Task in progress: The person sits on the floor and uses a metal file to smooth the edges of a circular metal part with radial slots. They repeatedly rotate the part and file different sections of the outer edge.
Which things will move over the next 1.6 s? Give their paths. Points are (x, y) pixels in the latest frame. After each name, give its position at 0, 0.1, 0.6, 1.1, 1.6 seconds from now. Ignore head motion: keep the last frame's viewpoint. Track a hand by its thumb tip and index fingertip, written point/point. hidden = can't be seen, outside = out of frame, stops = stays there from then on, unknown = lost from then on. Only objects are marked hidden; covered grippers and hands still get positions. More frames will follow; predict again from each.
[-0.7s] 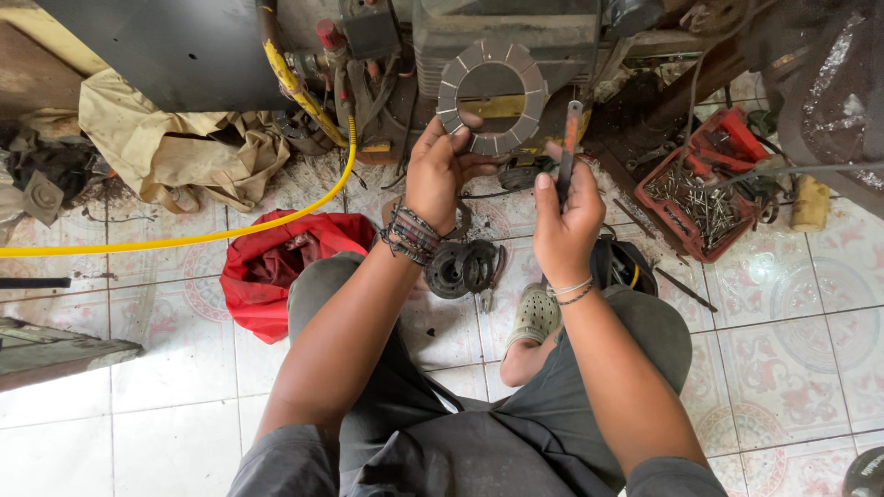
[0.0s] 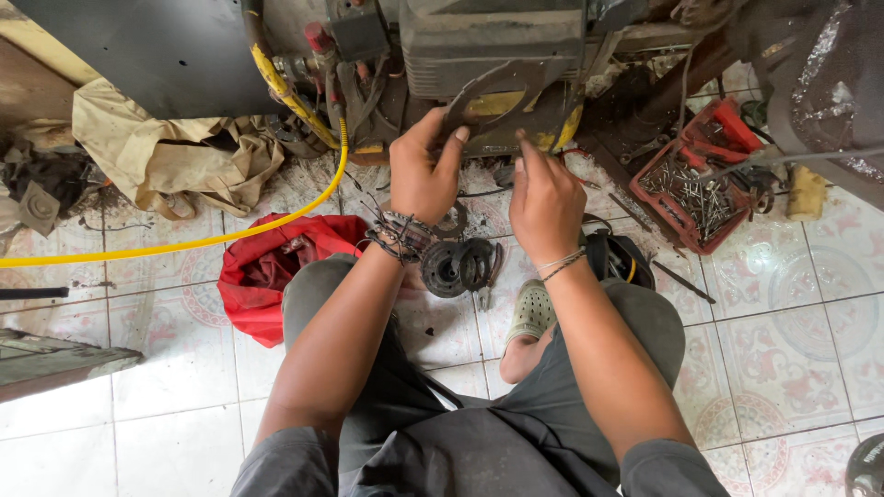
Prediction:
slotted metal ring disc: (497, 102) (491, 104) (451, 77) (438, 70) (445, 71)
thin flat metal file blade: (522, 141) (527, 138) (508, 139) (491, 144) (495, 146)
left hand: (456, 124)/(471, 109) (460, 129)/(469, 116) (439, 115)/(446, 100) (425, 111)/(431, 95) (431, 115)/(435, 101)
right hand: (524, 159)/(519, 136) (534, 156)/(525, 121) (520, 172)/(510, 150) (510, 180)/(499, 151) (512, 180)/(505, 149)

